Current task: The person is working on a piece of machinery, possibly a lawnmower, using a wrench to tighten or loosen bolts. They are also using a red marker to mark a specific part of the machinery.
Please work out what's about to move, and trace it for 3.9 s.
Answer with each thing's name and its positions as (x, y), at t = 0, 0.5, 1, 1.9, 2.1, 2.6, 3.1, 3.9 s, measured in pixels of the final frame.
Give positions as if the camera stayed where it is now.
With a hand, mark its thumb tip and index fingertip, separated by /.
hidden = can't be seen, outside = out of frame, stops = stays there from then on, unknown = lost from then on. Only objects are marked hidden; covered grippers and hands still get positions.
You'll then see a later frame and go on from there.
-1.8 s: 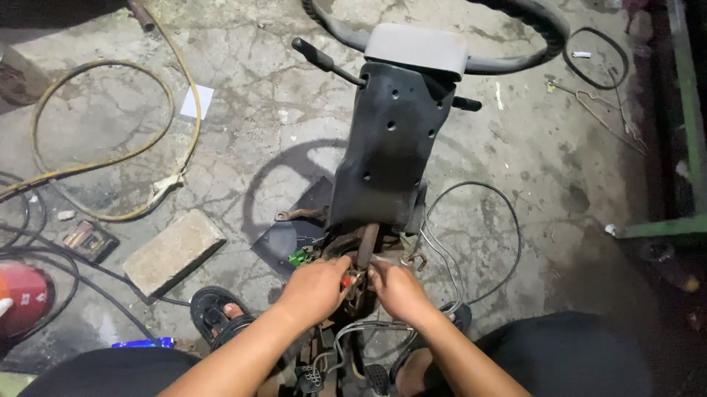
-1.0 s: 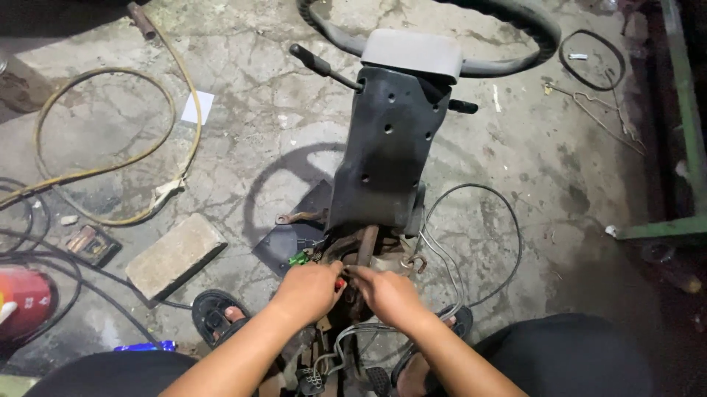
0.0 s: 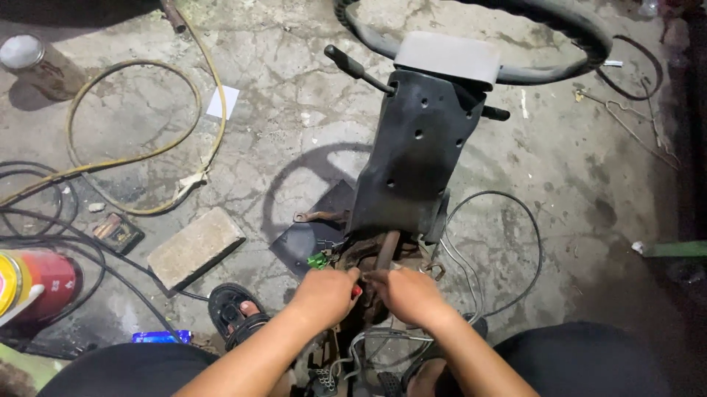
small piece of brown sandpaper: (369, 277) (370, 274) (368, 274) (368, 281) (371, 283) (381, 240) (369, 263) (386, 241)
left hand: (349, 296)/(354, 276) (364, 287)/(356, 272) (357, 287)/(355, 273) stops
right hand: (373, 283)/(368, 279) (368, 279)/(364, 277) (366, 279)/(363, 276) (376, 291)/(373, 288) (369, 290)/(367, 292) (391, 258)/(379, 237) (381, 279)/(367, 261) (395, 263)/(381, 241)

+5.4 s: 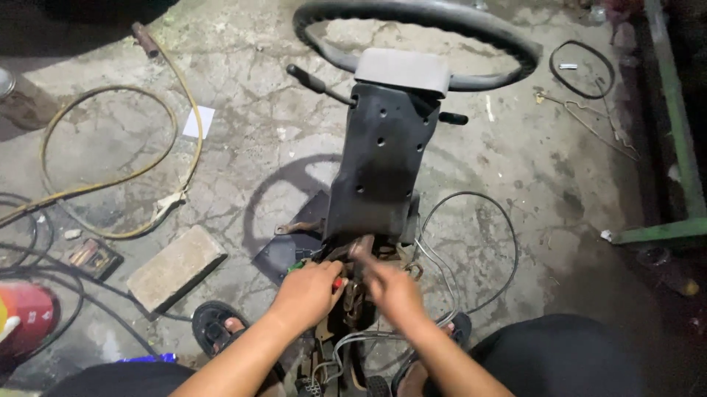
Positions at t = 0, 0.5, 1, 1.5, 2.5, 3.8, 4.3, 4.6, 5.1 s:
small piece of brown sandpaper: (358, 254) (376, 264) (372, 269) (373, 268) (371, 274) (372, 276) (373, 258) (356, 266) (360, 245)
right hand: (368, 278)/(355, 248) (377, 266)/(375, 258) (375, 270)/(369, 267) (375, 267)/(368, 265) (368, 276)/(367, 267) (364, 289)/(371, 273) (368, 277)/(372, 255) (365, 296)/(358, 266) (374, 259)/(361, 240)

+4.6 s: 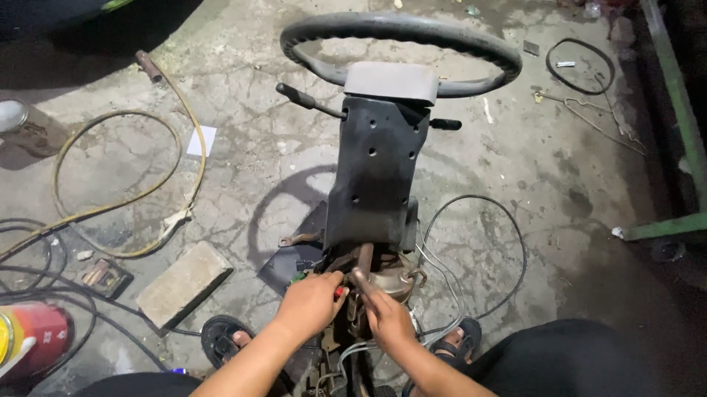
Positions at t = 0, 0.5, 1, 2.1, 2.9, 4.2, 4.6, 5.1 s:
red-handled tool: (339, 291) (342, 294) (342, 297) (333, 300) (335, 303) (380, 320) (381, 312) (386, 325)
small piece of brown sandpaper: (358, 276) (361, 255) (355, 268) (349, 288) (359, 254) (405, 279) (397, 290) (397, 288)
left hand: (344, 292)/(340, 279) (344, 296)/(340, 284) (343, 298)/(343, 283) (340, 300)/(337, 286) (340, 303)/(338, 287) (367, 312)/(387, 298) (367, 304)/(382, 295) (377, 318)/(387, 307)
right hand: (368, 306)/(360, 276) (375, 269)/(361, 250) (386, 282)/(354, 264) (384, 303)/(348, 285) (387, 274)/(356, 254) (410, 292)/(401, 275) (395, 304)/(392, 293) (397, 290)/(387, 281)

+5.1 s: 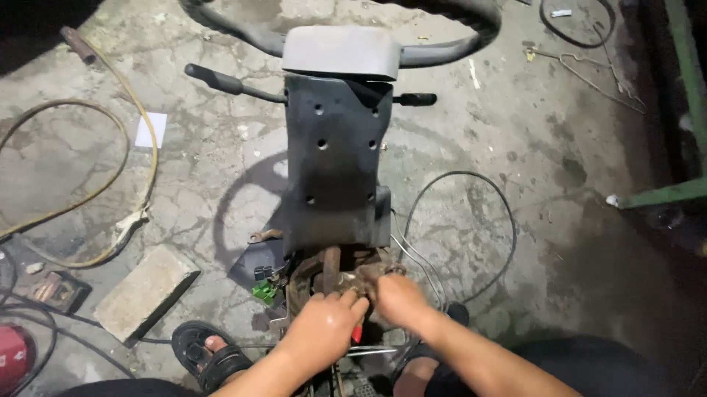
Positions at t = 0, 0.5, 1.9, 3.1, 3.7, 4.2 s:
red-handled tool: (357, 332) (356, 343) (357, 351) (368, 374) stops
small piece of brown sandpaper: (371, 286) (364, 275) (377, 271) (349, 276) stops
left hand: (347, 325)/(357, 312) (345, 331)/(353, 324) (346, 334)/(352, 328) (360, 355)/(365, 346) stops
right hand: (371, 289)/(360, 278) (370, 282)/(355, 272) (380, 278)/(382, 277) (360, 288)/(349, 279) (369, 285)/(345, 293) (368, 289)/(344, 291)

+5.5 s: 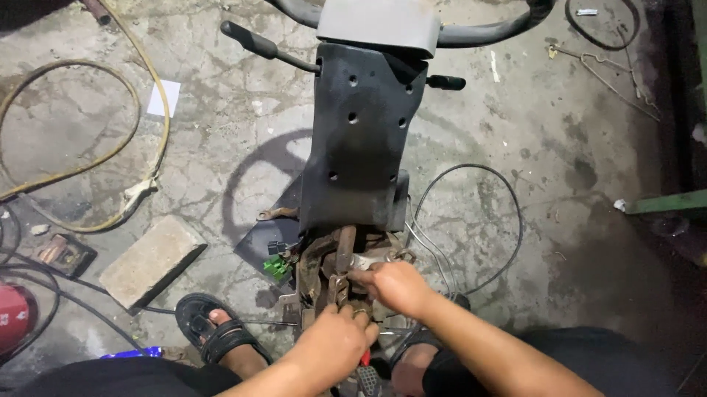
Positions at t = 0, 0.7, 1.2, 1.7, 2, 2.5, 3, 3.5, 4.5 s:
red-handled tool: (366, 358) (367, 361) (369, 363) (367, 362) (366, 362) (367, 362) (367, 363) (365, 363) (370, 315)
small piece of brown sandpaper: (356, 276) (361, 291) (360, 275) (362, 270) (359, 274) (364, 275) (368, 274) (382, 267) (428, 246)
left hand: (356, 345)/(366, 333) (357, 348)/(365, 338) (360, 347)/(364, 339) (360, 347)/(365, 338) (359, 346)/(364, 337) (359, 346)/(364, 338) (360, 347)/(364, 339) (354, 349)/(364, 338) (352, 304)/(373, 291)
right hand: (369, 281)/(350, 273) (378, 308)/(367, 297) (366, 291)/(366, 280) (360, 285)/(363, 278) (361, 288)/(361, 282) (372, 288)/(362, 278) (367, 283)/(372, 280) (386, 287)/(380, 272) (434, 260)/(434, 244)

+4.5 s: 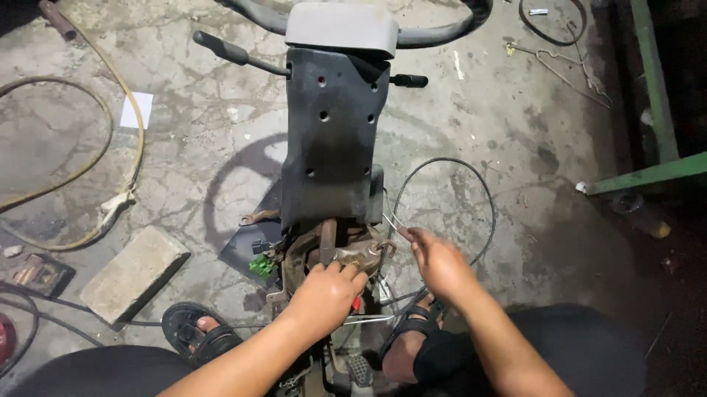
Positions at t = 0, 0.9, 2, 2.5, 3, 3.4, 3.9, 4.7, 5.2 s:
small piece of brown sandpaper: (405, 233) (382, 239) (390, 236) (387, 238) (381, 243) (378, 244) (383, 238) (394, 239) (396, 238)
right hand: (412, 245)/(411, 231) (388, 241)/(380, 241) (390, 238)/(383, 239) (391, 241)/(380, 240) (388, 250)/(396, 250) (392, 252)/(391, 255) (390, 241)/(378, 238) (392, 241)/(390, 239) (396, 244)/(387, 238)

